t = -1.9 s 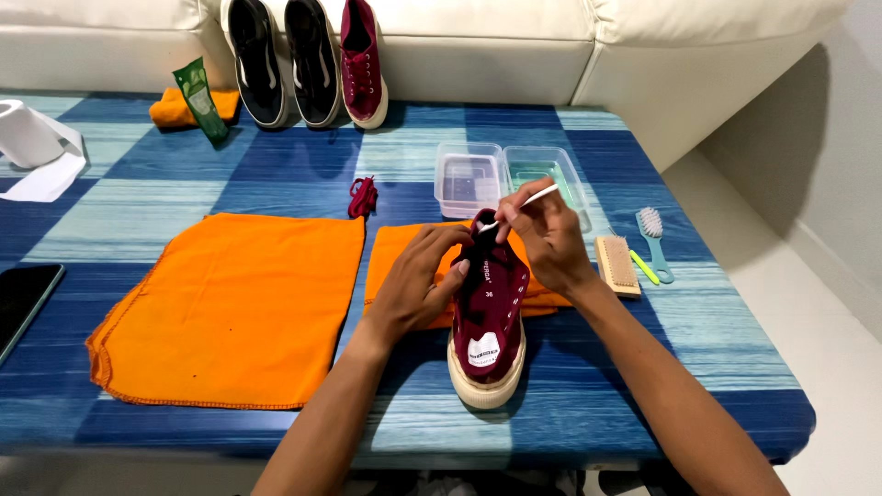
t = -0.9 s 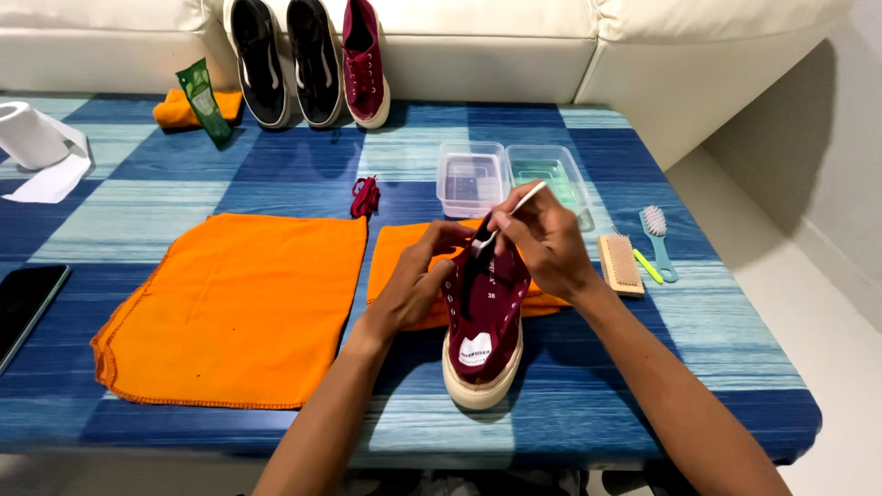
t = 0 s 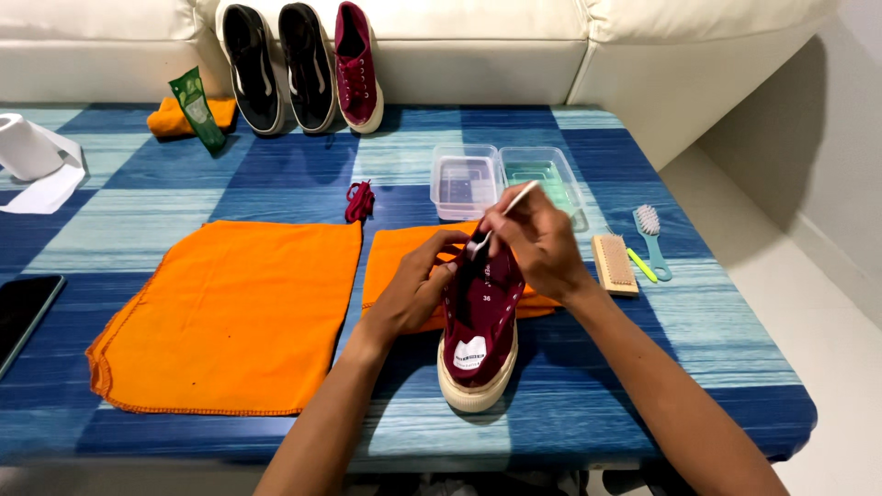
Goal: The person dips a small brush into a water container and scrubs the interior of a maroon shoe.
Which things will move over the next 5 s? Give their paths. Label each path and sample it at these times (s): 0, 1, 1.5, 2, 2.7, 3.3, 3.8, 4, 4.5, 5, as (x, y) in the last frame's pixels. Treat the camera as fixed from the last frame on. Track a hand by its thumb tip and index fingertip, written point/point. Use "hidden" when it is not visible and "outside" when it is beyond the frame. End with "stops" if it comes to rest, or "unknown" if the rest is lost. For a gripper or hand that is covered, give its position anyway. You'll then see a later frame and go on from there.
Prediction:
white toothbrush: (506, 215) (511, 210) (525, 199) stops
right hand: (495, 215)/(492, 213) (505, 205)/(506, 203) (527, 188)/(533, 181) (526, 189)/(533, 179) (517, 193)/(523, 187) (521, 195)/(527, 189) (520, 194)/(527, 187) (526, 188)/(531, 183) (522, 188)/(526, 186) (517, 191)/(520, 187)

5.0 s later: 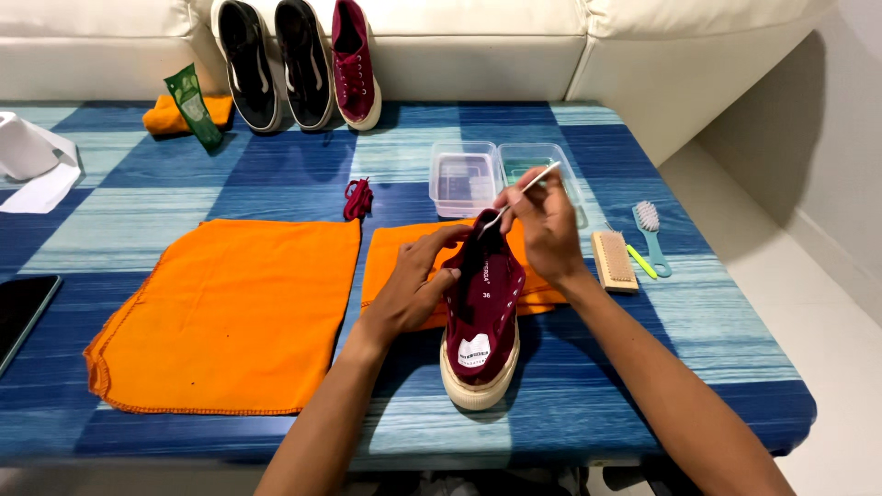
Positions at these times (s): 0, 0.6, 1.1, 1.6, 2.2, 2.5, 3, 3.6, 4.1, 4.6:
white toothbrush: (520, 194) (524, 193) (524, 194) (513, 204) (514, 202) (513, 200) (503, 211) (504, 208) (493, 215) (489, 222)
right hand: (516, 188)/(518, 184) (521, 188)/(527, 187) (521, 190)/(529, 187) (505, 202)/(511, 199) (510, 198)/(516, 192) (507, 197)/(510, 191) (495, 210)/(499, 205) (496, 207)/(500, 200) (487, 216)/(489, 207) (478, 224)/(477, 220)

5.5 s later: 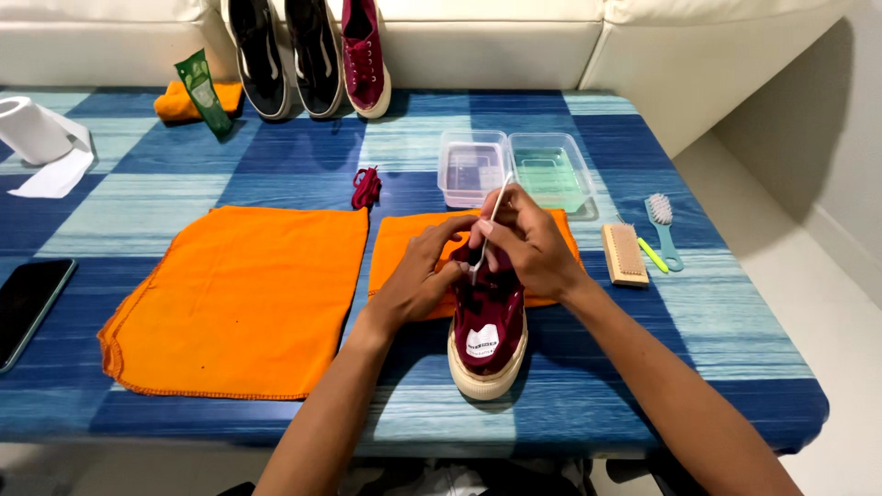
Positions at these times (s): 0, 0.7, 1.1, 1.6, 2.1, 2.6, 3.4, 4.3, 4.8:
white toothbrush: (492, 220) (500, 217) (490, 228) (495, 216) (503, 207) (516, 199) (521, 204) (530, 194) (523, 199)
right hand: (483, 223)/(481, 214) (492, 218)/(489, 209) (483, 230)/(480, 221) (486, 220)/(485, 212) (492, 209)/(495, 205) (506, 202)/(507, 201) (509, 203)/(516, 206) (523, 192)/(525, 192) (511, 197)/(514, 197)

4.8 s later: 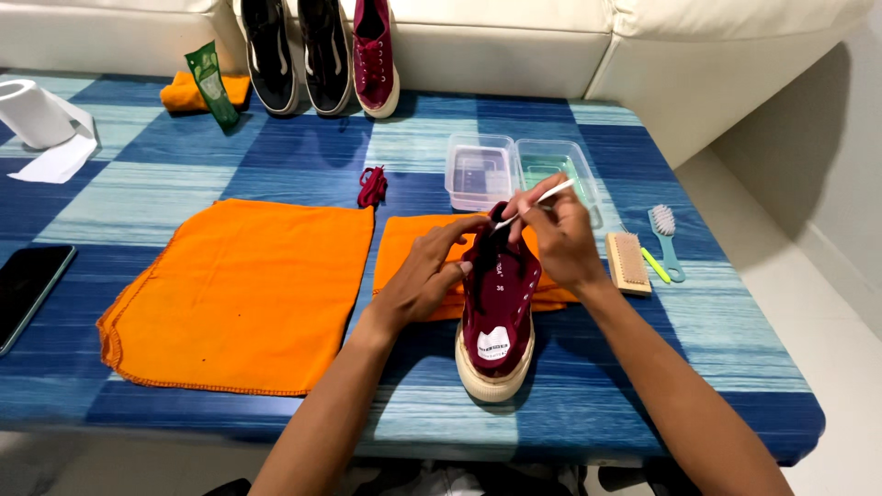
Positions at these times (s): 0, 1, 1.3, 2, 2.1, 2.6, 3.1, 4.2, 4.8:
right hand: (522, 201)/(525, 201) (533, 193)/(539, 192) (531, 193)/(533, 193) (517, 202)/(524, 204) (517, 201)/(521, 203) (516, 200)/(515, 208) (517, 197)/(517, 205) (515, 200)/(511, 207) (509, 205)/(510, 214)

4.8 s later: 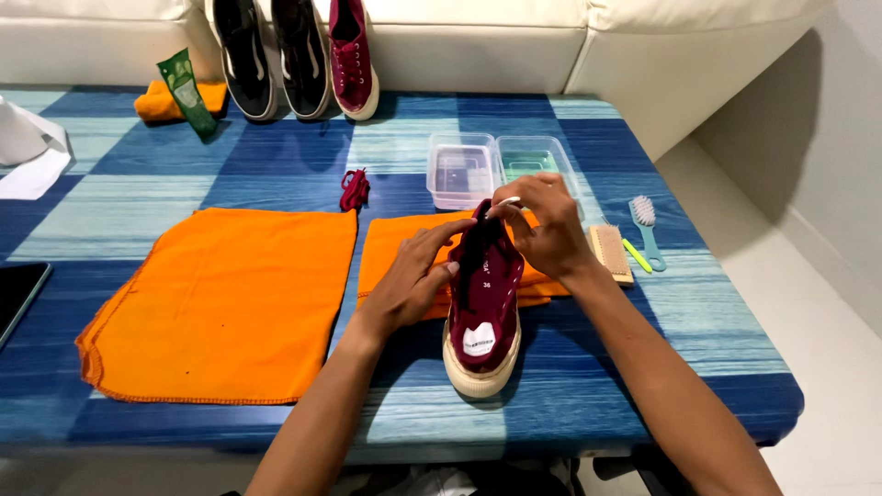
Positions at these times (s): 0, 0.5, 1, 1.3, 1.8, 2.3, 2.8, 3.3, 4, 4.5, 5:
white toothbrush: (504, 204) (514, 199) (524, 192) (526, 191) (514, 200) (521, 192) (517, 198) (520, 191) (508, 201) (522, 191) (507, 205)
right hand: (490, 201)/(491, 210) (504, 195)/(500, 201) (517, 185)/(513, 195) (520, 185)/(517, 195) (500, 198)/(506, 204) (512, 191)/(517, 197) (506, 198)/(509, 202) (509, 191)/(510, 192) (496, 204)/(497, 204) (513, 188)/(516, 190) (495, 206)/(495, 209)

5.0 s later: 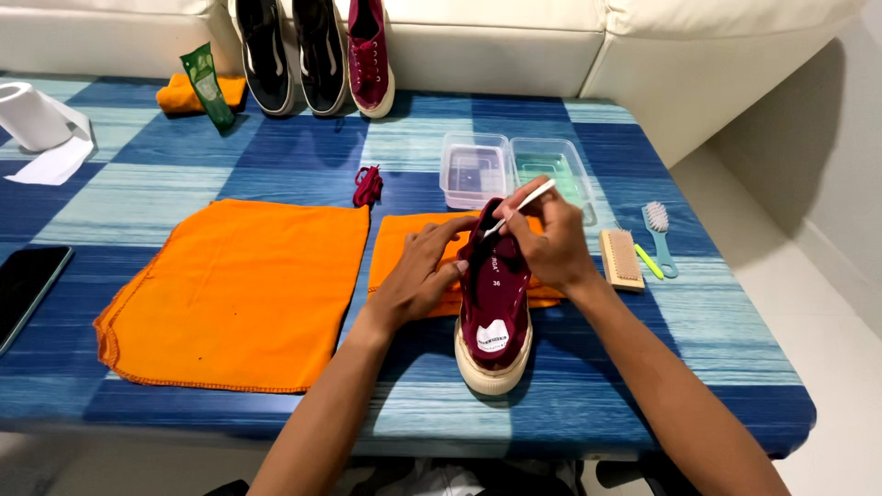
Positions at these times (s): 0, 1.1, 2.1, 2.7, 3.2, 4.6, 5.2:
white toothbrush: (520, 207) (537, 191) (529, 197) (533, 193) (540, 185) (531, 194) (535, 191)
left hand: (461, 271)/(483, 220) (461, 269)/(482, 219) (463, 269)/(484, 221) (466, 272)/(485, 222) (467, 273)/(484, 221) (478, 274)/(489, 219) (479, 277)/(491, 224)
right hand: (507, 208)/(507, 210) (527, 187)/(533, 191) (514, 194)/(515, 200) (520, 191)/(521, 195) (528, 180)/(530, 188) (517, 195)/(520, 200) (521, 189)/(528, 190)

